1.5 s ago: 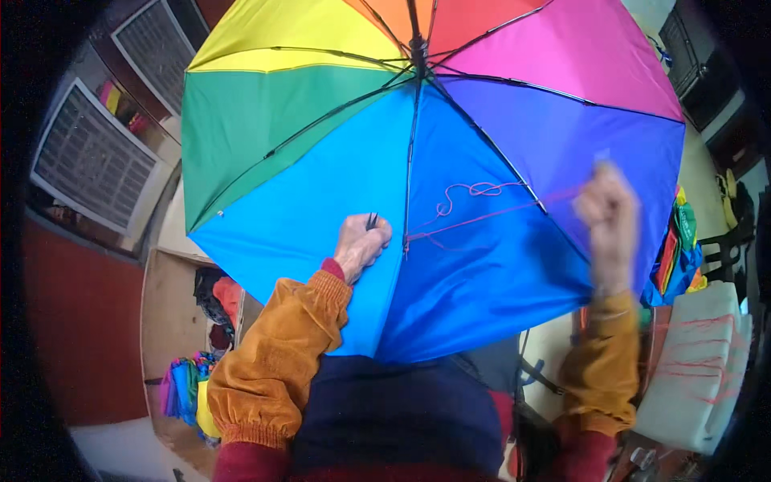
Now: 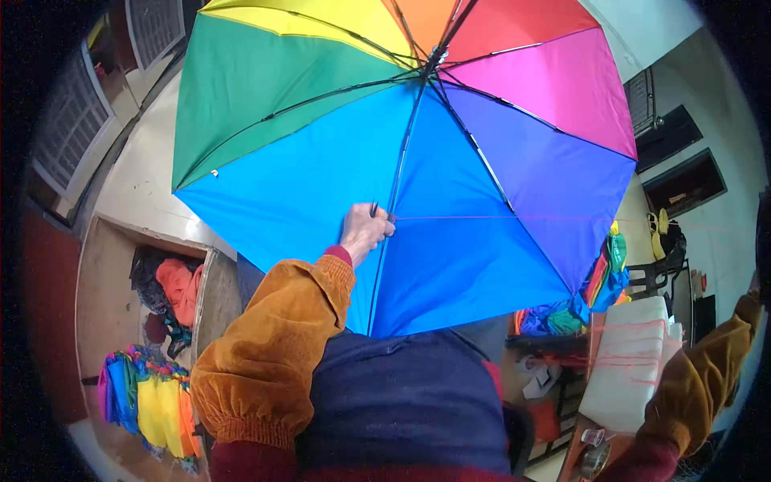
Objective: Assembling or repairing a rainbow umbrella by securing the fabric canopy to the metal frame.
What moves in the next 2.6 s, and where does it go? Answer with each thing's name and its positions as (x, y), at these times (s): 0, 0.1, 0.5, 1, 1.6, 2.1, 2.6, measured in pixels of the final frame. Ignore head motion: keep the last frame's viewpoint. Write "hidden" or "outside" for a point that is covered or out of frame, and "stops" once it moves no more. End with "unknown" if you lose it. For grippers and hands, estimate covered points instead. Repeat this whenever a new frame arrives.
needle with pink thread: hidden hidden (486, 224) (484, 225) (479, 224) (518, 234) (561, 250)
small black thread snips: (373, 212) (368, 209) (358, 222) (362, 219) (363, 212) (372, 216) (373, 214)

